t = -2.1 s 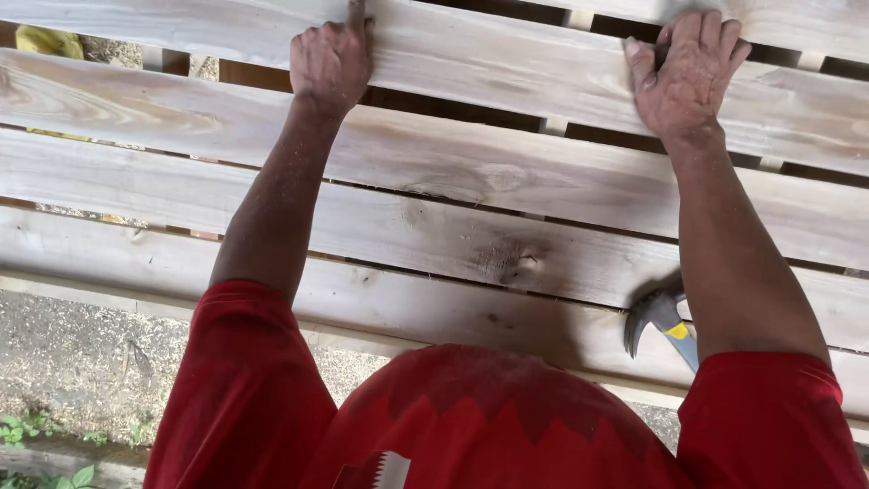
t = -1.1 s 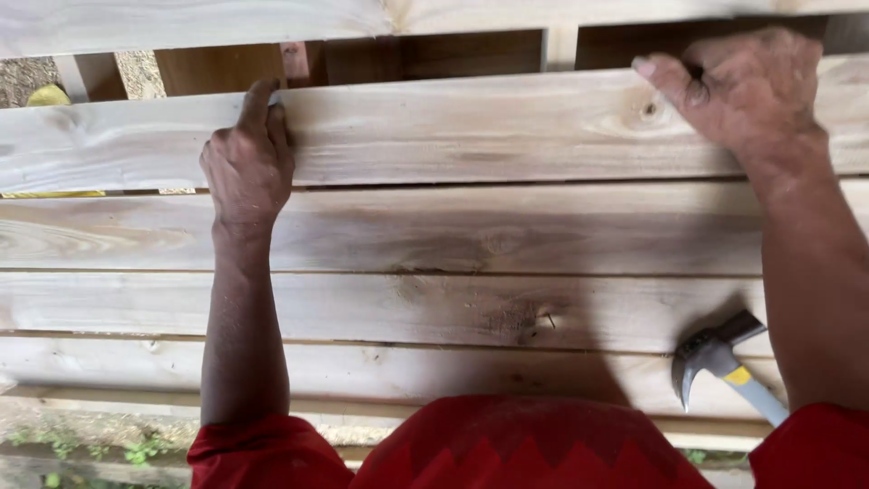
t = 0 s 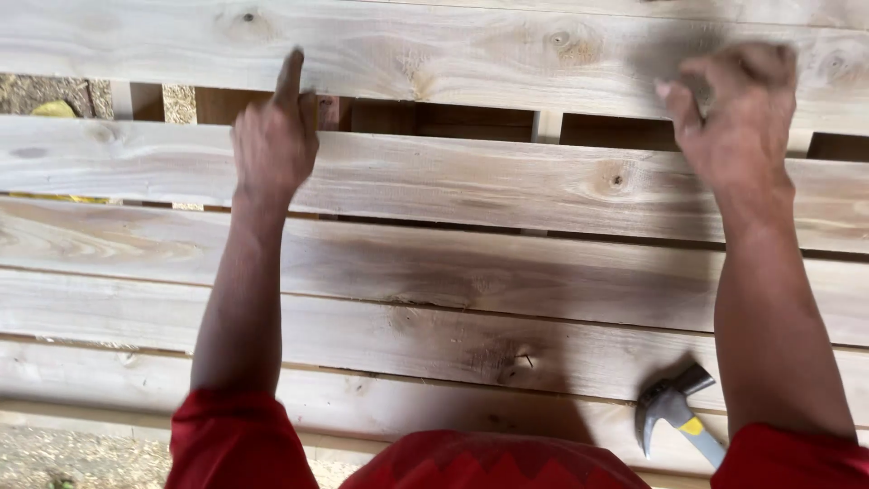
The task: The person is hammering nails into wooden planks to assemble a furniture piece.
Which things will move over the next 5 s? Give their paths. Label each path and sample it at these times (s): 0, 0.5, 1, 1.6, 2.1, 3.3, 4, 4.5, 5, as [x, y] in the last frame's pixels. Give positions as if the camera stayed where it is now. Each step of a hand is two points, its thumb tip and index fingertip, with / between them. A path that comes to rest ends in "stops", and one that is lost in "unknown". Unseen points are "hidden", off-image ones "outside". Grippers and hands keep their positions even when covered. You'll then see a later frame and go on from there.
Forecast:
pale wooden plank with yellowish knots: [428, 57] [425, 82] [436, 96] [436, 96] [434, 107] [418, 105] stops
pale wooden plank with large dark blemish: [706, 9] [706, 9] hidden hidden hidden outside outside [427, 12] outside
left hand: [297, 90]/[289, 56] [288, 54]/[282, 16] [298, 95]/[289, 64] [281, 70]/[266, 69] [274, 71]/[265, 49] outside outside outside outside
right hand: [660, 94]/[682, 88] [675, 66]/[693, 54] [683, 84]/[705, 63] [684, 80]/[707, 65] [681, 80]/[716, 37] outside outside outside outside

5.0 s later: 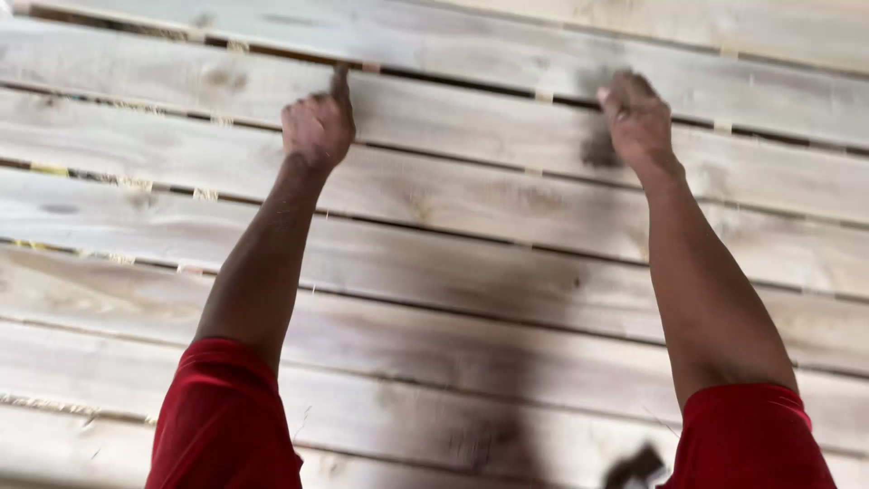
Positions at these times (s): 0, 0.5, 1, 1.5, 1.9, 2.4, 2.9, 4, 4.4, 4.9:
claw hammer with yellow and grey handle: [638, 470] [638, 470] [638, 470] [638, 470] [638, 470] [638, 470] outside outside outside outside
pale wooden plank with reddish knot: [387, 421] [387, 421] [387, 421] [387, 421] [387, 421] [387, 421] [387, 421] [434, 452] [434, 462] [435, 478]
left hand: [335, 113]/[333, 69] outside outside outside outside outside [488, 484]/[505, 478] outside outside outside/[528, 488]
right hand: [599, 105]/[610, 85] outside outside outside outside outside outside outside outside outside

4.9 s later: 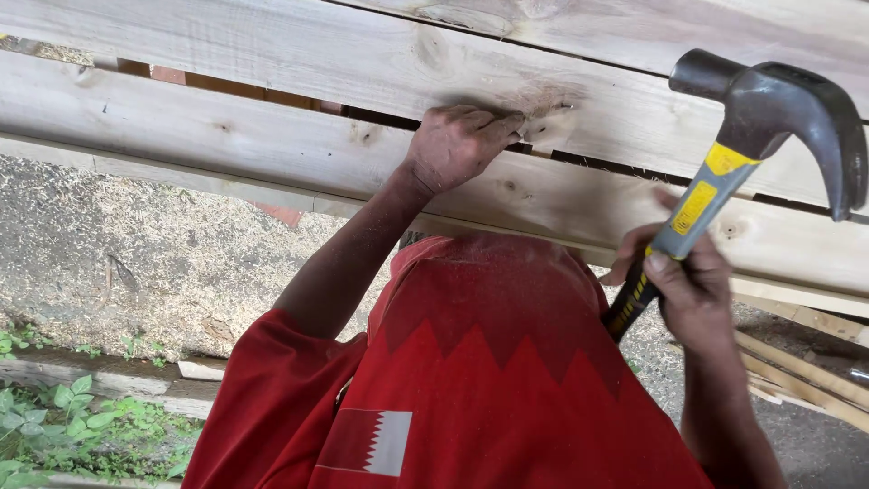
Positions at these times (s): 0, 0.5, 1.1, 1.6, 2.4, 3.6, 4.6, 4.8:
claw hammer with yellow and grey handle: [695, 211] [584, 230] [572, 220] [719, 327] [563, 184] [639, 153] [650, 129] [688, 107]
pale wooden plank with reddish knot: [421, 71] [364, 71] stops
left hand: [511, 134]/[522, 116] [511, 37]/outside [509, 44]/[535, 4] [511, 43]/[536, 7] [514, 42]/[538, 5] [559, 208]/[597, 194] [568, 85]/[564, 86] [568, 36]/[568, 35]
right hand: [644, 250]/[639, 213] [584, 272]/[605, 256] [565, 268]/[582, 264] [633, 311]/[630, 304] [562, 243]/[568, 248] [560, 231]/[577, 217] [585, 210]/[602, 209] [606, 207]/[630, 193]

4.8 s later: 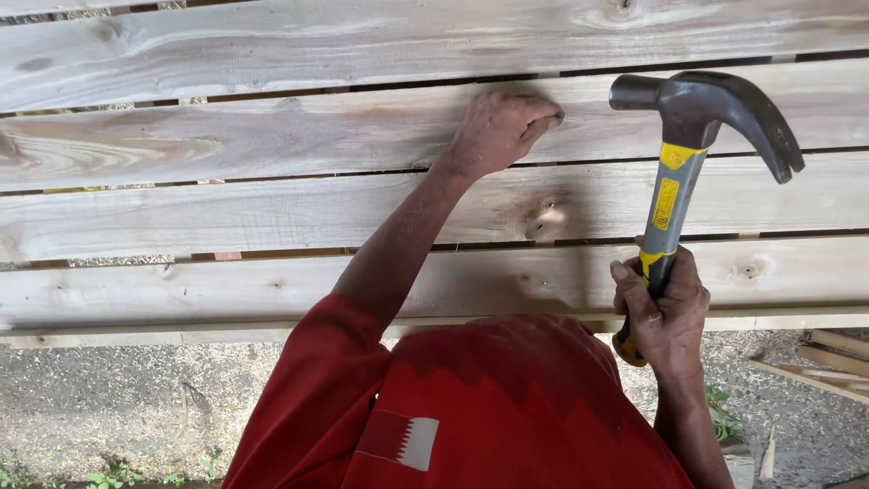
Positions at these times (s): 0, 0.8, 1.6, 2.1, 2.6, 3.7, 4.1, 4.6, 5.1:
claw hammer with yellow and grey handle: [669, 201] [637, 205] [675, 205] [678, 212] [792, 267] [615, 201] [698, 163] [705, 158] [674, 146]
wooden plank with purplish streak: [421, 128] [421, 128] [416, 100] [411, 94] [402, 99] [401, 108] stops
small metal nail: [558, 117] [554, 115] [530, 104] stops
small metal nail: hidden hidden hidden hidden hidden hidden [606, 205] [526, 50] [543, 32]
left hand: [556, 121]/[557, 119] [548, 127]/[545, 122] [504, 152]/[489, 112] [504, 150]/[488, 112] [503, 155]/[488, 118] [588, 190]/[610, 228] [599, 213]/[609, 216] [535, 67]/[538, 73] [542, 35]/[545, 36]
right hand: [620, 266]/[638, 250] [617, 247]/[634, 242] [704, 231]/[761, 228] [704, 227]/[738, 218] [694, 266]/[657, 244] [585, 222]/[595, 218] [617, 200]/[636, 203] [621, 208]/[635, 206] [614, 200]/[626, 199]

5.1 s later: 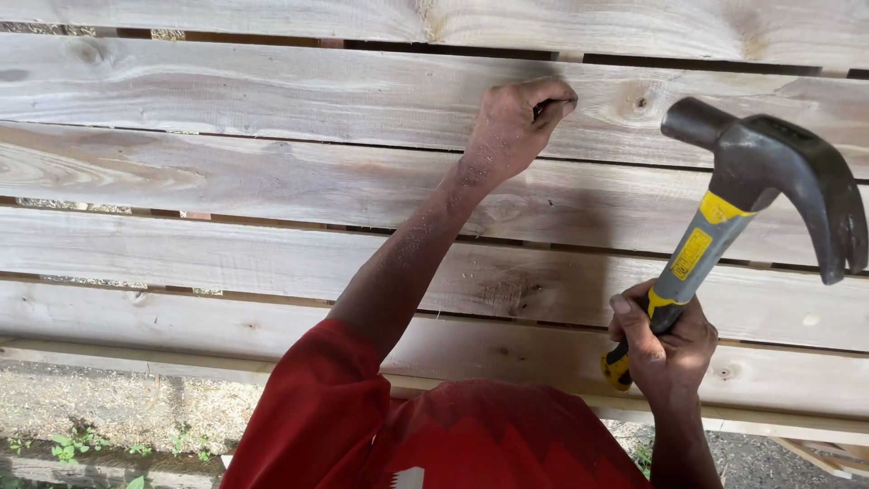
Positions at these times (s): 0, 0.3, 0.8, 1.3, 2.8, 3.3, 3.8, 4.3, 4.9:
claw hammer with yellow and grey handle: [694, 254] [696, 236] [652, 213] [710, 262] [673, 233] [673, 196] [613, 169] [661, 199] [663, 177]
pale wooden plank with wavy grain and small knots: [441, 99] [441, 99] [441, 99] [441, 99] [448, 74] [431, 85] [421, 86] stops
pale wooden plank with yellowish knots: [441, 22] [441, 22] [441, 22] [441, 22] [441, 22] [441, 22] [441, 22] [441, 22] outside
left hand: [570, 102]/[573, 103] [568, 104]/[572, 102] [566, 110]/[570, 109] [523, 135]/[520, 114] [525, 141]/[522, 97] [523, 144]/[518, 104] [526, 145]/[521, 106] [516, 142]/[511, 114] [462, 37]/outside
right hand: [622, 297]/[634, 297] [657, 281]/[656, 259] [630, 259]/[644, 257] [705, 293]/[734, 280] [707, 265]/[730, 229] [661, 247]/[659, 243] [605, 233]/[615, 235] [628, 248]/[628, 244] [645, 90]/outside

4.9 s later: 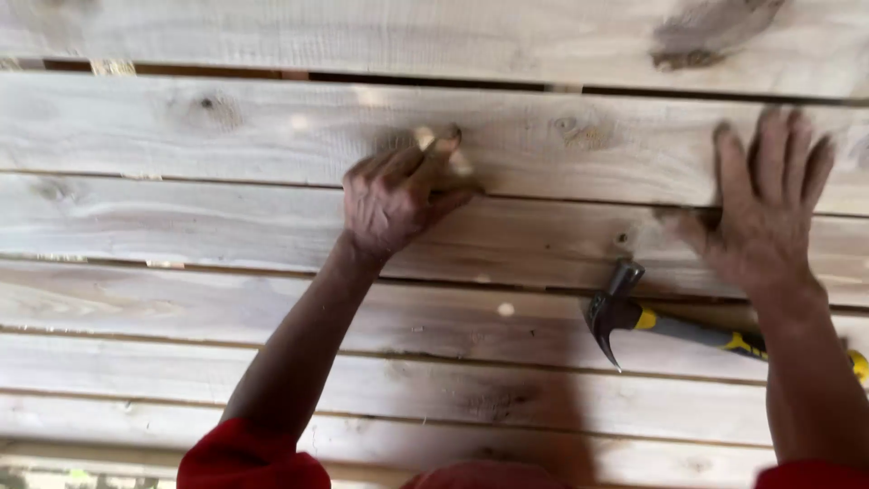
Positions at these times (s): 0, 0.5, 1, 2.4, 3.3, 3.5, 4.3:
claw hammer with yellow and grey handle: [690, 330] [690, 330] [690, 330] [690, 330] [690, 330] [690, 330] [682, 304]
pale wooden plank with yellowish knots: [468, 140] [472, 112] [457, 120] [434, 133] [413, 132] [427, 126] [451, 155]
left hand: [481, 192]/[458, 127] [487, 180]/[467, 122] [418, 55]/[400, 22] [417, 74]/[402, 51] [420, 82]/[406, 57] [421, 82]/[405, 56] [502, 205]/[505, 158]
right hand: [674, 234]/[739, 145] [667, 187]/[722, 92] [657, 196]/[731, 87] [552, 111]/[572, 91] [557, 91]/[563, 88] [561, 89]/[567, 87] [666, 315]/[678, 298]

